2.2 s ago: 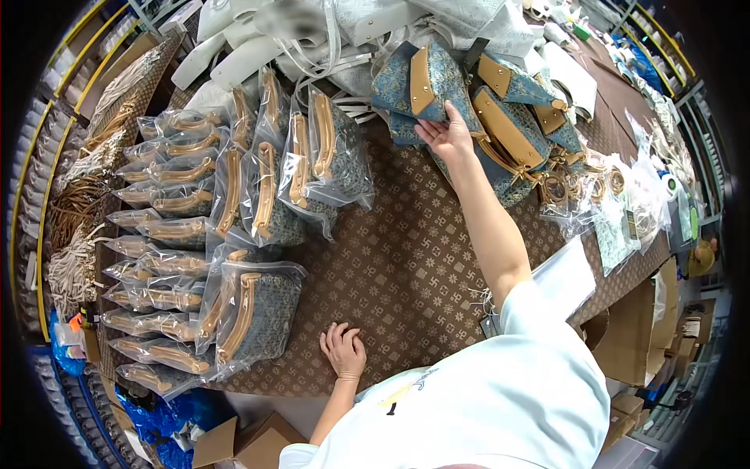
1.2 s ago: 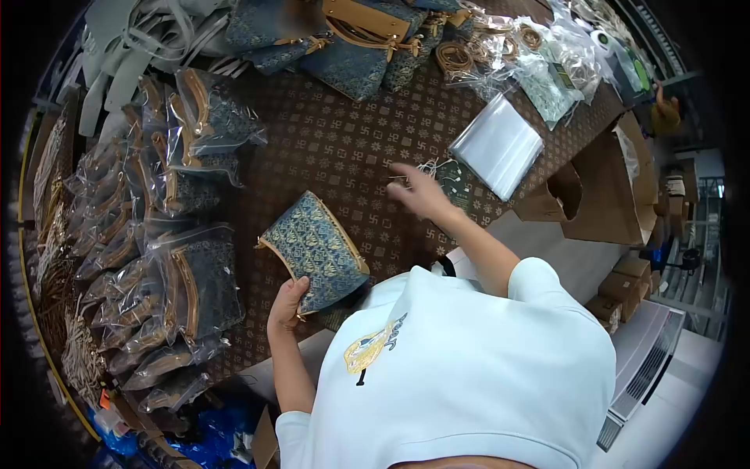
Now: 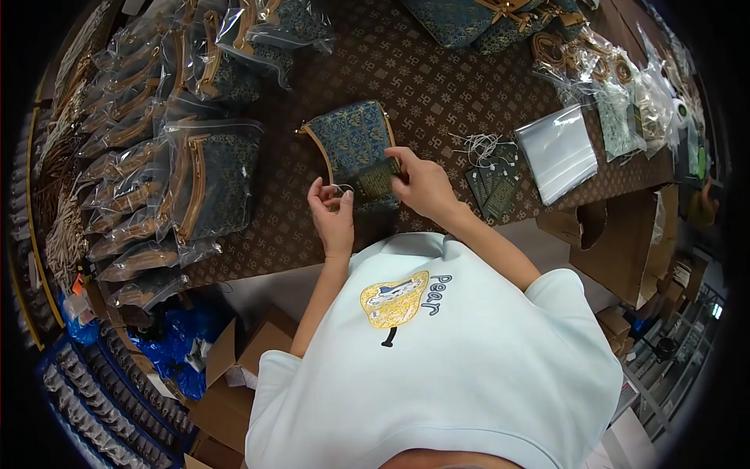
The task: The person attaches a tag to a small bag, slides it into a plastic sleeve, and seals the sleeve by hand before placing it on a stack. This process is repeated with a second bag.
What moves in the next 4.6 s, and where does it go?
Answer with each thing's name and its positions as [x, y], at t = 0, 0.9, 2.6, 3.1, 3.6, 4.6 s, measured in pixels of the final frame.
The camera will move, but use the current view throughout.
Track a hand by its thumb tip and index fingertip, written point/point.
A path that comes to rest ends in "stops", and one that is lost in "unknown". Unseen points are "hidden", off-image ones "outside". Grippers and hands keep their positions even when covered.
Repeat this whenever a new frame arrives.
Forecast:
blue patterned handbag with tan trim: [355, 152] [354, 148] [362, 173] stops
clear plastic zip sleeve: hidden hidden [340, 117] [413, 95] [388, 83] [387, 106]
dark green hang tag: [375, 179] [361, 182] hidden [355, 169] stops
left hand: [346, 192]/[324, 179] [339, 208]/[335, 188] [308, 103]/[319, 85] [383, 112]/[362, 83] [376, 113]/[357, 93] [360, 116]/[360, 112]
right hand: [393, 182]/[390, 154] [381, 185]/[393, 146] [408, 128]/[410, 109] [432, 135]/[428, 136] [410, 112]/[406, 124] [392, 131]/[392, 130]

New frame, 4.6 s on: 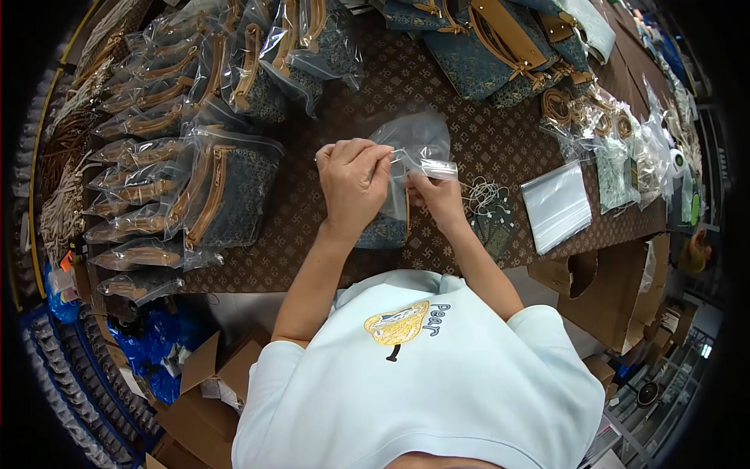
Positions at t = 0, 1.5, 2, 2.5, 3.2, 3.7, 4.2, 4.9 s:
blue patterned handbag with tan trim: [386, 220] [386, 220] [386, 220] [380, 204] [374, 210] [374, 210] [364, 210] [351, 217]
clear plastic zip sleeve: [410, 150] [357, 95] [352, 96] [366, 118] [389, 164] [368, 183] [364, 203] [360, 217]
dark green hang tag: [373, 204] [373, 204] [373, 204] [380, 228] [378, 233] [378, 233] hidden hidden
left hand: [388, 157]/[388, 153] [283, 123]/[274, 100] [323, 148]/[328, 152] [344, 183]/[329, 161] [344, 216]/[339, 195] [335, 242]/[324, 224] [279, 228]/[279, 200] [283, 234]/[282, 209]
right hand: [409, 173]/[409, 173] [446, 92]/[445, 90] [420, 131]/[410, 136] [420, 176]/[422, 171] [434, 219]/[432, 200] [429, 235]/[428, 226] [457, 187]/[458, 214] [440, 216]/[438, 207]

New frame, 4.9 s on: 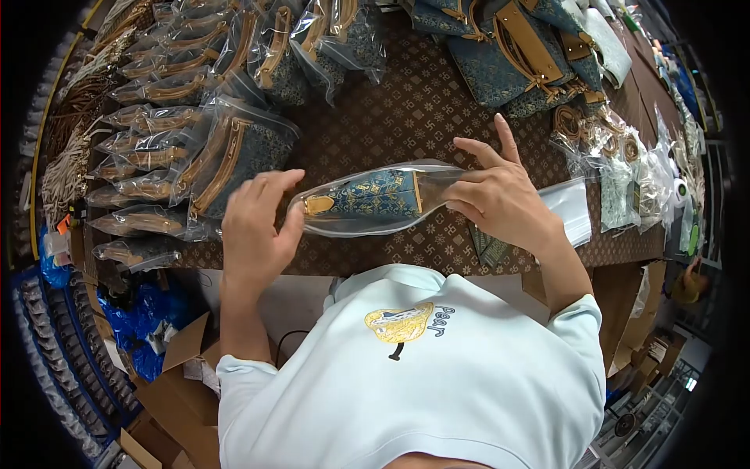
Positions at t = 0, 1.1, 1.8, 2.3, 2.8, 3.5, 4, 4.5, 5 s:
blue patterned handbag with tan trim: [366, 197] [369, 190] [351, 187] [346, 192] [332, 187] [391, 210] [388, 220] [386, 256] [363, 242]
clear plastic zip sleeve: [375, 197] [375, 191] [348, 185] [344, 190] [331, 184] [396, 211] [388, 220] [387, 256] [362, 239]
left hand: [298, 204]/[299, 180] [295, 216]/[300, 211] [457, 185]/[458, 176] [450, 183]/[443, 179] [413, 185]/[404, 186] [341, 169]/[333, 158] [379, 210]/[344, 169] [373, 225]/[371, 224] [292, 215]/[287, 218]
right hand: [451, 206]/[450, 197] [467, 184]/[467, 170] [475, 184]/[479, 179] [472, 188]/[478, 184] [442, 197]/[446, 193] [454, 240]/[460, 226] [385, 211]/[365, 164] [389, 231]/[394, 227] [394, 230]/[385, 228]

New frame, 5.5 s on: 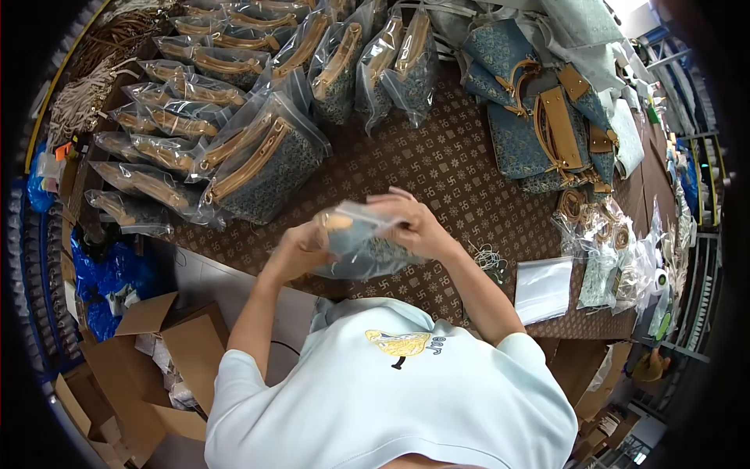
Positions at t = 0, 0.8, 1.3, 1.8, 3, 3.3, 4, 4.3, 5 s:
blue patterned handbag with tan trim: [363, 249] [297, 191] stops
blue patterned handbag with tan trim: [514, 142] [514, 142] [514, 142] [514, 142] [401, 231] [395, 235] [408, 229] [419, 246] [414, 245]
clear plastic zip sleeve: [363, 243] [293, 183] stops
dark green hang tag: hidden hidden hidden hidden [355, 170] hidden hidden hidden [361, 233]
left hand: [338, 263]/[337, 225] [322, 222]/[301, 183] [257, 183]/[253, 182] [277, 200]/[272, 187] [393, 205]/[376, 188] [369, 235]/[363, 214] [409, 276]/[396, 226] [426, 273]/[422, 216] [431, 281]/[421, 223]
right hand: [377, 237]/[365, 212] [485, 166]/[486, 155] [443, 209]/[446, 197] [451, 205]/[455, 194] [453, 250]/[455, 239] [423, 260]/[413, 257] [419, 262]/[448, 219] [439, 245]/[438, 227] [553, 276]/[554, 276]

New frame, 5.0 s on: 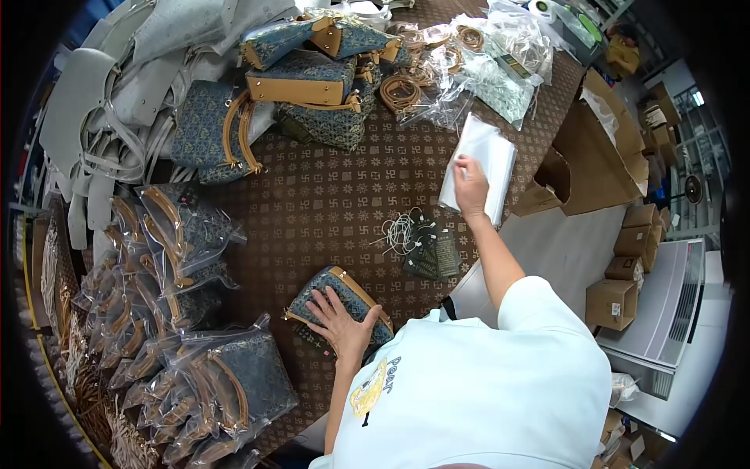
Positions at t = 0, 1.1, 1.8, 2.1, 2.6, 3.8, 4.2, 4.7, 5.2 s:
blue patterned handbag with tan trim: [340, 307] [322, 335] [322, 335] [322, 335] [322, 335] [322, 335] [322, 335] [327, 323] [327, 311]
clear plastic zip sleeve: [480, 164] [307, 310] [291, 285] [283, 287] [291, 289] [277, 260] [291, 250] [302, 265] [307, 268]
left hand: [381, 309]/[325, 289] [280, 329]/[288, 298] [304, 277]/[284, 265] [346, 319]/[317, 303] [327, 320]/[325, 315] [259, 316]/[268, 320] [276, 297]/[275, 297] [315, 324]/[296, 316] [315, 331]/[276, 317]
right hand: [455, 165]/[457, 163] [309, 294]/[287, 289] [337, 300]/[340, 305] [325, 296]/[337, 304] [325, 309]/[329, 314] [335, 231]/[344, 228] [335, 243]/[337, 244] [366, 279]/[361, 267] [358, 303]/[363, 267]

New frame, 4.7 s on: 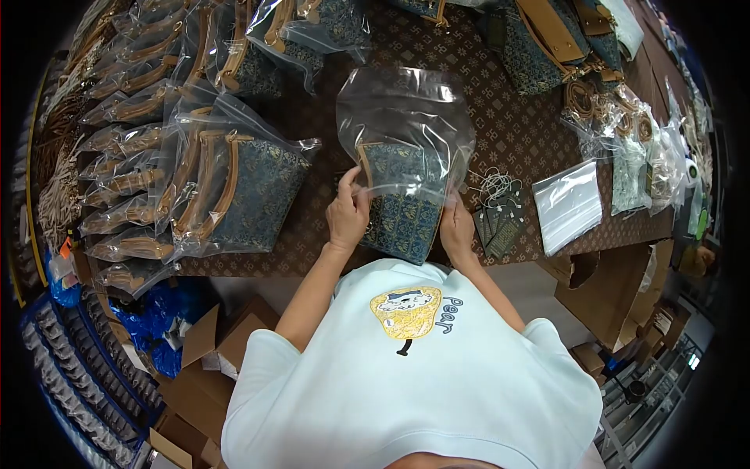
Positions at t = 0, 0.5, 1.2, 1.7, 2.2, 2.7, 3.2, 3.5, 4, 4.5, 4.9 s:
blue patterned handbag with tan trim: [401, 204] [396, 191] [394, 192] [402, 190] [405, 181] [408, 185] [399, 199] [380, 250] [342, 272] [356, 233] [360, 240]
clear plastic zip sleeve: [404, 131] [403, 137] [404, 141] [408, 142] [407, 139] [411, 134] [401, 147] [379, 240] [352, 258] [374, 232] [379, 224]
dark green hang tag: hidden hidden [322, 194] [401, 237] [418, 189] [411, 183] [397, 192] hidden hidden hidden hidden
left hand: [364, 191]/[355, 169] [352, 196]/[327, 154] [317, 197]/[308, 185] [367, 214]/[366, 182] [400, 205]/[406, 193] [356, 209]/[354, 188] [343, 207]/[341, 193] [258, 278]/[272, 253] [254, 266]/[261, 250] [319, 291]/[309, 259] [275, 252]/[280, 253]
right hand: [453, 197]/[450, 182] [423, 209]/[445, 182] [432, 217]/[465, 181] [425, 233]/[426, 251] [426, 204]/[416, 211] [457, 230]/[453, 206] [452, 216]/[452, 203] [490, 228]/[481, 228] [440, 292]/[423, 252] [458, 278]/[447, 270] [484, 240]/[482, 235]

